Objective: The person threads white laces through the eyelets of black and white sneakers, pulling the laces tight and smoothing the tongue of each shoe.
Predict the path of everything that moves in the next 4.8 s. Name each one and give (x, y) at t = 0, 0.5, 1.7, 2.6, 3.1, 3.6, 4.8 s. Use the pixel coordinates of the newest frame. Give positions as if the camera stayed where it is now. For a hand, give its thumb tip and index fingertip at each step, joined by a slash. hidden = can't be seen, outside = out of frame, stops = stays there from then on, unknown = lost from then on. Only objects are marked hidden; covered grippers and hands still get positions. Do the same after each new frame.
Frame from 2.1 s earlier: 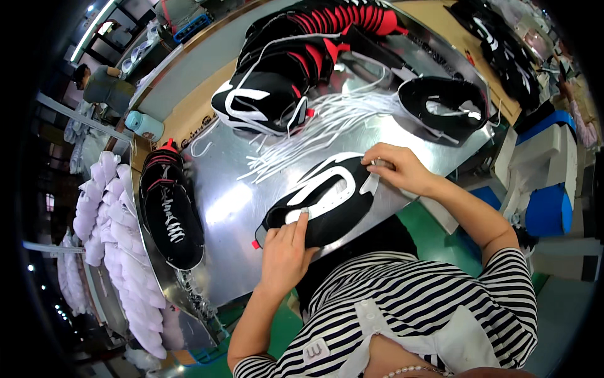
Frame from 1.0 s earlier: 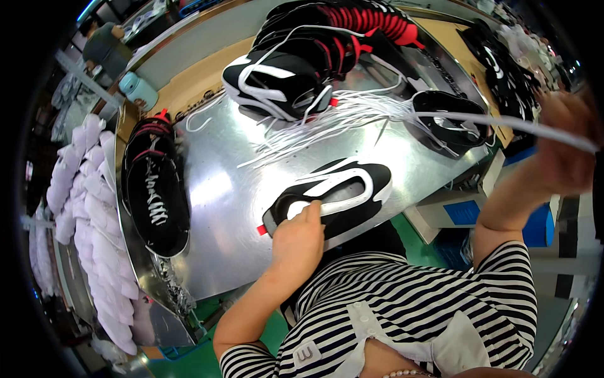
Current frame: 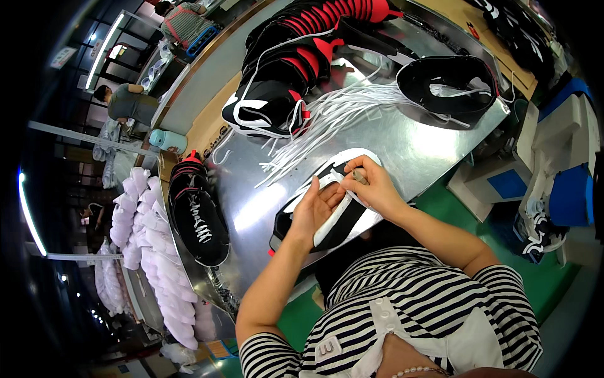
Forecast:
black and white sneaker upper: (326, 203) (317, 203) (318, 206) (321, 215) (309, 202) (305, 194) (314, 204)
white shoelace: (337, 180) (339, 231) (339, 230) (342, 235) (344, 204) (343, 200) (344, 197)
small lacing hook tool: (359, 177) (358, 192) (370, 201) (382, 186) (362, 151) (374, 223) (348, 166)
left hand: (315, 177)/(340, 178) (331, 195)/(344, 193) (335, 203)/(340, 202) (330, 217)/(342, 213) (317, 215)/(322, 208) (305, 212)/(298, 203) (341, 205)/(331, 206)
right hand: (344, 183)/(346, 172) (345, 201)/(352, 185) (355, 204)/(356, 200) (376, 195)/(373, 179) (345, 163)/(351, 146) (365, 235)/(371, 231) (327, 171)/(332, 169)

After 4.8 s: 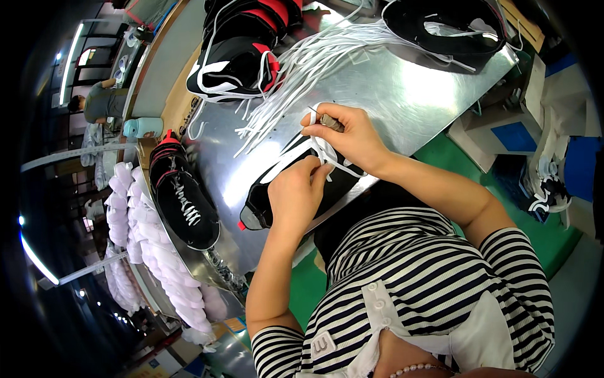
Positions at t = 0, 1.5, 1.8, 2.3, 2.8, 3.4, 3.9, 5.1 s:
black and white sneaker upper: (297, 170) (317, 168) (295, 180) (292, 171) (303, 176) (304, 180) (315, 164) (312, 170)
white shoelace: (330, 159) (332, 144) (365, 233) (339, 192) (345, 189) (340, 186) (237, 209) (331, 167)
small lacing hook tool: (330, 122) hidden hidden (367, 118) (365, 127) (360, 127) hidden (331, 140)
left hand: (329, 167)/(318, 170) (330, 180)/(333, 166) (316, 206)/(321, 197) (294, 183)/(314, 187) (320, 175)/(321, 172) (314, 176)/(314, 175) (179, 247)/(179, 249) (302, 142)/(323, 159)
right hand: (306, 131)/(312, 127) (350, 171)/(353, 161) (359, 102)/(358, 97) (346, 141)/(347, 111) (344, 145)/(348, 123) (340, 147)/(343, 121) (364, 132)/(363, 117) (321, 151)/(322, 129)

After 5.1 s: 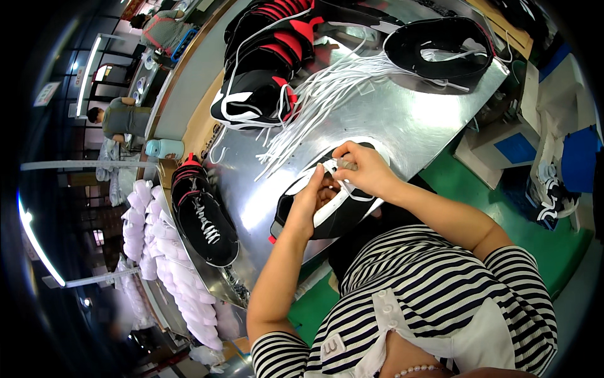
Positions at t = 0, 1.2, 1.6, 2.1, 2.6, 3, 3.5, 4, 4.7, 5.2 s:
black and white sneaker upper: (328, 192) (339, 181) (345, 186) (323, 201) (327, 206) (324, 204) (325, 201) (325, 200) (322, 212) (323, 213)
white shoelace: (345, 189) (385, 179) (376, 174) (350, 196) (308, 216) (344, 199) (333, 202) (340, 208) (338, 219) (349, 223)
small lacing hook tool: (345, 164) hidden hidden hidden (338, 149) (348, 175) (360, 210) (348, 207) (358, 213) (366, 210)
left hand: (319, 167)/(338, 182) (363, 175)/(367, 193) (358, 172)/(358, 173) (333, 197)/(335, 193) (278, 264)/(272, 263) (343, 218)/(337, 216) (335, 215)/(313, 205) (341, 220)/(335, 214) (332, 230)/(325, 229) (338, 237)/(332, 234)
right hand: (336, 174)/(337, 155) (359, 160)/(357, 154) (354, 138)/(349, 135) (335, 156)/(331, 150) (335, 156)/(337, 145) (356, 181)/(350, 168) (359, 213)/(356, 199) (349, 210)/(351, 199) (360, 215)/(365, 212) (362, 223)/(355, 214)

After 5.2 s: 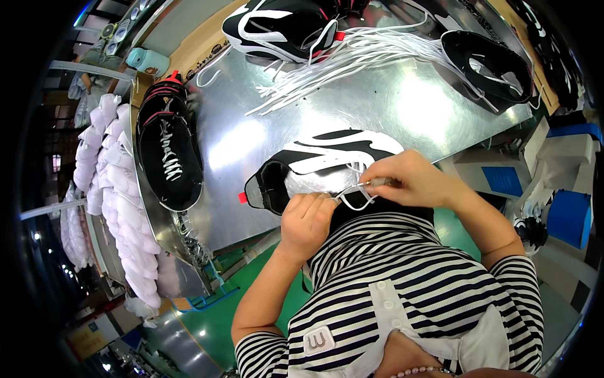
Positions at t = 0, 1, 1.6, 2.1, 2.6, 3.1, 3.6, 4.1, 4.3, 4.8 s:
black and white sneaker upper: (326, 172) (328, 170) (346, 175) (336, 171) (336, 174) (345, 175) (340, 161) (336, 157) (339, 154) (338, 152)
white shoelace: (353, 192) (354, 201) (376, 162) (354, 181) (366, 182) (365, 172) (363, 162) (353, 155) (350, 151) (351, 146)
small lacing hook tool: (380, 181) (348, 184) (421, 76) (352, 161) (367, 156) (371, 145) (374, 135) (390, 157) (373, 171) (386, 163)
left hand: (333, 204)/(332, 199) (339, 200)/(328, 203) (352, 209)/(340, 200) (329, 166)/(312, 153) (343, 170)/(321, 153) (342, 174)/(327, 151) (330, 159)/(317, 140) (321, 189)/(300, 166) (340, 179)/(332, 166) (343, 169)/(337, 155)
right hand: (372, 195)/(365, 183) (350, 195)/(349, 189) (400, 75)/(407, 61) (350, 167)/(340, 155) (363, 163)/(360, 154) (343, 171)/(343, 150) (370, 140)/(371, 131) (375, 169)/(383, 154) (369, 177)/(378, 171) (379, 168)/(383, 161)

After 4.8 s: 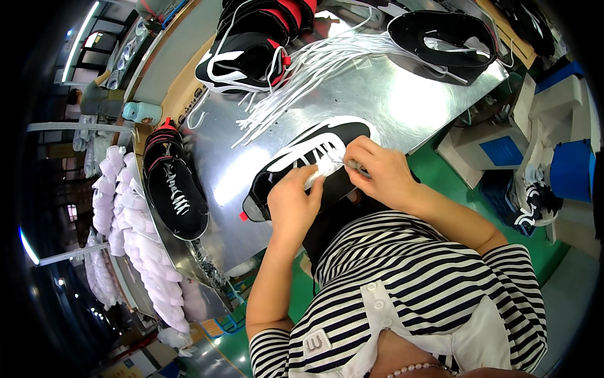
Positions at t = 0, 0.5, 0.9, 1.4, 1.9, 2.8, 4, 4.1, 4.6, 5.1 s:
black and white sneaker upper: (310, 165) (306, 141) (306, 151) (310, 154) (313, 152) (301, 160) (320, 170) stops
white shoelace: (322, 157) (329, 151) (339, 157) (326, 146) (326, 140) (333, 177) (338, 166) (338, 165) (341, 167) (336, 165)
small lacing hook tool: (356, 165) (353, 152) (363, 186) (337, 130) (354, 164) (343, 157) (343, 136) (339, 137) (347, 146) (357, 141)
left hand: (319, 179)/(312, 168) (323, 170)/(319, 159) (316, 167)/(312, 158) (327, 168)/(314, 160) (329, 164)/(315, 162) (318, 184)/(316, 180) (319, 158)/(297, 144) (328, 157)/(303, 146) (328, 162)/(303, 149) (319, 166)/(299, 147)
right hand: (351, 171)/(352, 164) (337, 162)/(340, 160) (348, 199)/(345, 194) (326, 138)/(325, 127) (349, 168)/(356, 160) (351, 163)/(331, 151) (330, 149)/(331, 145) (329, 147)/(330, 143) (345, 153)/(349, 148) (347, 148)/(346, 137)

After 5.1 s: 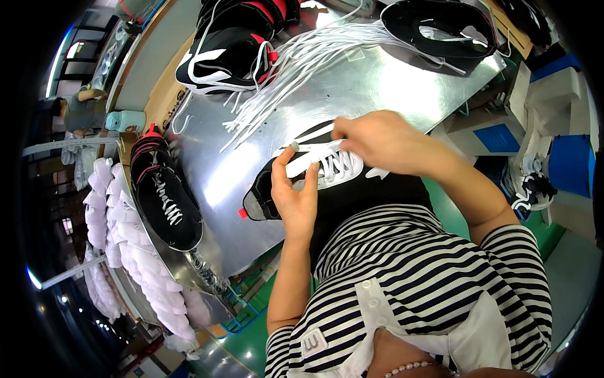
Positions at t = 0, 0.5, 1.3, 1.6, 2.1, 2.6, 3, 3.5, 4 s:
black and white sneaker upper: (316, 170) (325, 171) (321, 159) (322, 169) (317, 170) (318, 167) (321, 170) (320, 178) (315, 173)
white shoelace: (333, 164) (337, 166) (331, 157) (333, 166) (323, 157) (327, 158) (332, 167) (336, 167) (326, 169)
small lacing hook tool: (356, 140) (368, 133) (347, 194) (374, 179) (345, 160) (353, 183) (347, 180) (355, 125) hidden
left hand: (315, 166)/(293, 148) (323, 174)/(302, 146) (303, 151)/(292, 136) (315, 195)/(297, 177) (324, 190)/(312, 181) (324, 188)/(312, 180) (325, 192)/(318, 181) (325, 215)/(312, 218) (328, 195)/(312, 182)
right hand: (345, 147)/(343, 135) (346, 147)/(340, 135) (342, 197)/(332, 190) (355, 190)/(352, 182) (328, 168)/(330, 165) (345, 188)/(352, 181) (345, 185)/(350, 177) (342, 141)/(342, 127) (360, 174)/(350, 169)

